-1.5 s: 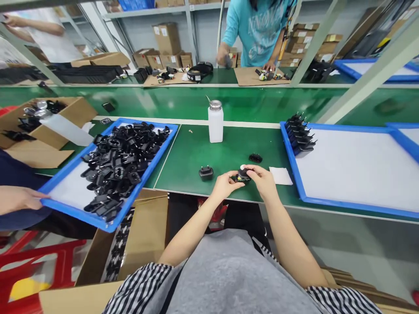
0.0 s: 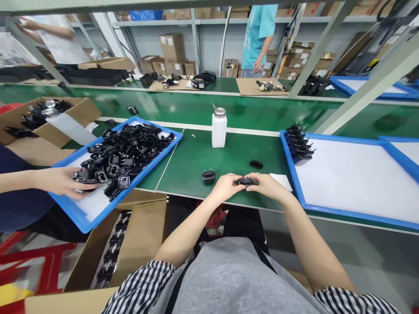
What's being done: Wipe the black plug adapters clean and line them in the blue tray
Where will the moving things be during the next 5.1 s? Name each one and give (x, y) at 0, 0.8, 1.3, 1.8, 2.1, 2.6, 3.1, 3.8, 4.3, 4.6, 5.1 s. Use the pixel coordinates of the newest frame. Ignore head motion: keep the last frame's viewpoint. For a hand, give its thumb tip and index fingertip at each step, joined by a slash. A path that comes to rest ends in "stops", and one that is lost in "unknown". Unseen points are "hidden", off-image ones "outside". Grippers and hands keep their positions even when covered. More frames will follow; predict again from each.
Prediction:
black plug adapter: (245, 181) (248, 183) (244, 181) (250, 181) (227, 186) (211, 181) (284, 188) (305, 167) stops
black plug adapter: (208, 177) (208, 177) (208, 177) (208, 177) (208, 177) (210, 173) (280, 180) (305, 161) stops
black pronged adapter cap: (256, 164) (256, 164) (256, 164) (256, 164) (256, 164) (256, 164) (256, 164) (256, 164) (256, 164) (256, 163) (251, 175)
left hand: (244, 186)/(243, 179) (244, 188)/(244, 186) (243, 187)/(242, 179) (240, 186)/(243, 187) (217, 196)/(214, 186) (216, 188)/(203, 165) (279, 199)/(270, 165) (244, 189)/(244, 190) (244, 191)/(245, 191) (240, 192)/(241, 192) (202, 119)/(198, 114)
right hand: (246, 187)/(241, 180) (249, 187)/(245, 187) (247, 186)/(244, 181) (248, 188)/(247, 186) (229, 189)/(226, 181) (214, 196)/(215, 166) (278, 197)/(273, 179) (298, 173)/(302, 153) (298, 172)/(305, 157) (268, 158)/(267, 168) (249, 174)/(246, 166)

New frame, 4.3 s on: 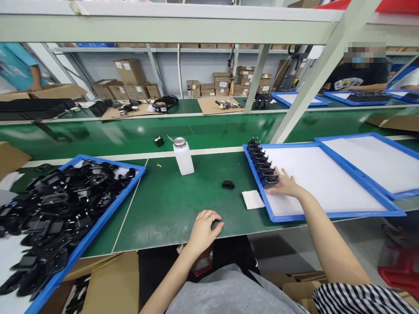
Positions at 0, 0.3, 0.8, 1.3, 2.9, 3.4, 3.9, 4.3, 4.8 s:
black pronged adapter cap: (228, 185) (228, 186) (226, 200) (228, 198) (217, 196) stops
white wiping cloth: (253, 200) (253, 200) (253, 200) (253, 200) (251, 204) (252, 206) (220, 209) (183, 213) (176, 224)
black adapter body: (158, 141) (158, 141) (158, 141) (155, 128) hidden hidden (12, 310) (133, 249) (141, 253)
left hand: (220, 223)/(221, 223) (215, 227)/(217, 226) (165, 149)/(160, 144) (169, 135)/(170, 138) (127, 213)/(154, 209) (134, 222)/(145, 210) (150, 224)/(157, 209) (164, 210)/(180, 210) (171, 212)/(180, 210)
right hand: (265, 188)/(268, 171) (236, 182)/(238, 190) (222, 200)/(219, 191) (222, 200)/(222, 197) (243, 200)/(242, 194) (252, 193)/(242, 195) unknown

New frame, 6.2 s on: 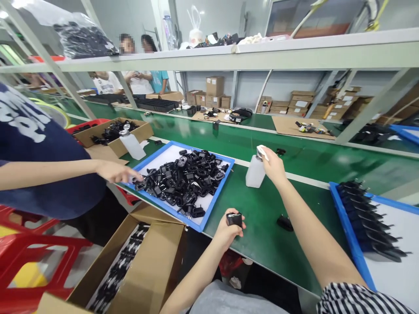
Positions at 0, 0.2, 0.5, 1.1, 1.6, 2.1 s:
black adapter body: (234, 220) (234, 220) (236, 220) (237, 220) (237, 222) (238, 229)
left hand: (242, 228)/(236, 212) (242, 228)/(237, 212) (243, 228)/(239, 214) (244, 226)/(240, 213) (244, 226)/(240, 213) (238, 221)/(242, 219)

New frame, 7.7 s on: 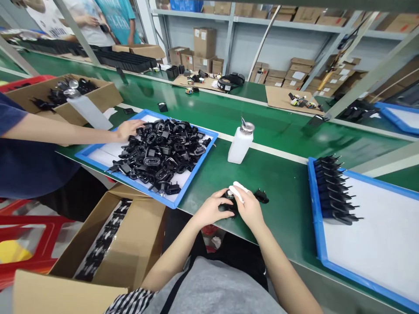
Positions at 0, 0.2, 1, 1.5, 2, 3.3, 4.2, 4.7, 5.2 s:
white wiping cloth: (237, 191) (233, 191) (267, 205) stops
black adapter body: (229, 194) (229, 194) (229, 194) (231, 196) (234, 201) (235, 201) (237, 199) (237, 202) (237, 205)
black pronged adapter cap: (227, 208) (227, 207) (234, 212) (245, 201) (244, 200) (238, 197) (240, 197) (240, 200) (239, 203)
black adapter body: (162, 106) (162, 106) (162, 106) (162, 106) (162, 106) (162, 106) (162, 106) (162, 106) (264, 111)
black pronged adapter cap: hidden hidden (213, 129) (213, 129) (213, 129) (213, 129) (213, 129) (275, 120) hidden
left hand: (233, 215)/(235, 206) (233, 212)/(236, 204) (236, 215)/(235, 207) (231, 203)/(228, 195) (243, 210)/(235, 191) (239, 206)/(236, 190) (244, 207)/(243, 191) unknown
right hand: (236, 194)/(230, 185) (231, 196)/(224, 189) (244, 217)/(236, 211) (246, 200)/(245, 205) (244, 200)/(246, 204) (237, 200)/(239, 199) (266, 171)/(263, 168) (262, 130)/(262, 130) (253, 133)/(252, 128)

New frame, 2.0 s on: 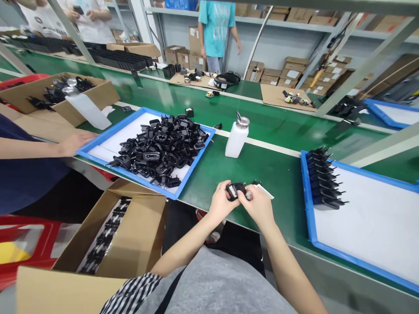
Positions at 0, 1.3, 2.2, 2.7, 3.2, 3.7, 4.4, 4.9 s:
black adapter body: (232, 192) (233, 192) (235, 190) (235, 193) (234, 196) (236, 192) (294, 214) (331, 210)
black pronged adapter cap: (241, 189) (235, 188) (237, 187) (237, 190) (236, 193) (238, 190) (296, 212) (334, 208)
black adapter body: (189, 113) (189, 113) (189, 113) (189, 113) (254, 112) (244, 167) (241, 169) (241, 169)
black pronged adapter cap: (218, 126) (218, 126) (218, 126) (265, 123) hidden hidden (324, 232) (360, 221)
right hand: (240, 189)/(242, 193) (234, 190)/(236, 189) (261, 162)/(258, 160) (257, 125)/(257, 126) (249, 128)/(248, 124) (242, 174)/(241, 167) (291, 219)/(293, 207) (334, 211)/(334, 207)

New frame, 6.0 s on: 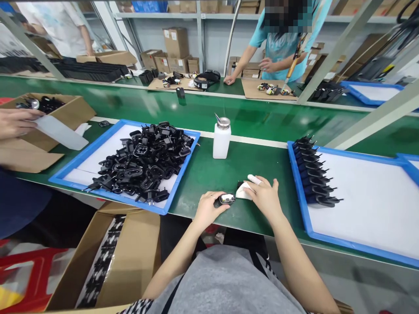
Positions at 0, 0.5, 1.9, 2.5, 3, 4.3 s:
white wiping cloth: (245, 189) (227, 192) (250, 200) stops
black pronged adapter cap: (271, 192) (267, 194) (279, 199) (275, 195) (236, 221) (229, 194)
left hand: (227, 205)/(226, 194) (227, 207)/(227, 197) (226, 206)/(227, 194) (226, 207)/(224, 190) (238, 223)/(241, 215) (225, 208)/(224, 191)
right hand: (245, 186)/(243, 184) (227, 196)/(221, 195) (276, 195)/(273, 196) (269, 197)/(271, 187) (239, 229)/(230, 209) (231, 194)/(229, 195)

